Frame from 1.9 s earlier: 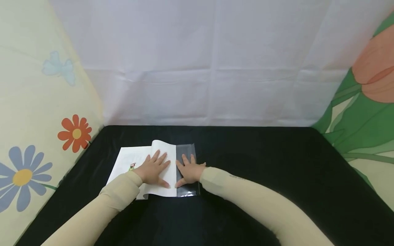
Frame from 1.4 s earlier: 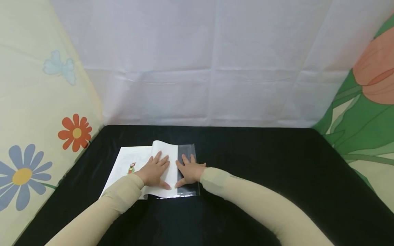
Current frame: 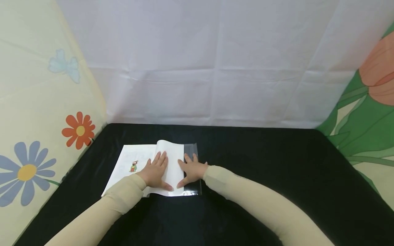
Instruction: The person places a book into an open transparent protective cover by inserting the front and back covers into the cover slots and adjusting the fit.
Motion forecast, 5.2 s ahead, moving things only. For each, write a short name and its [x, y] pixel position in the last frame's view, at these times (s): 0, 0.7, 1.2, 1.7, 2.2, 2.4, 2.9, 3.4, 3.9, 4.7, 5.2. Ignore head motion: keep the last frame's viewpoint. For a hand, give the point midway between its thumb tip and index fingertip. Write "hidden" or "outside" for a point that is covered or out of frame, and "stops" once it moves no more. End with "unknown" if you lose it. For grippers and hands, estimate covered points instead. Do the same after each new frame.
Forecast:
transparent plastic book cover: hidden hidden hidden hidden [169, 170] [168, 170] [166, 170] [164, 170] [163, 168] [161, 165] [157, 163]
left hand: [177, 174] [173, 174] [177, 176] [174, 175] [173, 176] [173, 177] [175, 177] [173, 175] [169, 174] [162, 157] [156, 149]

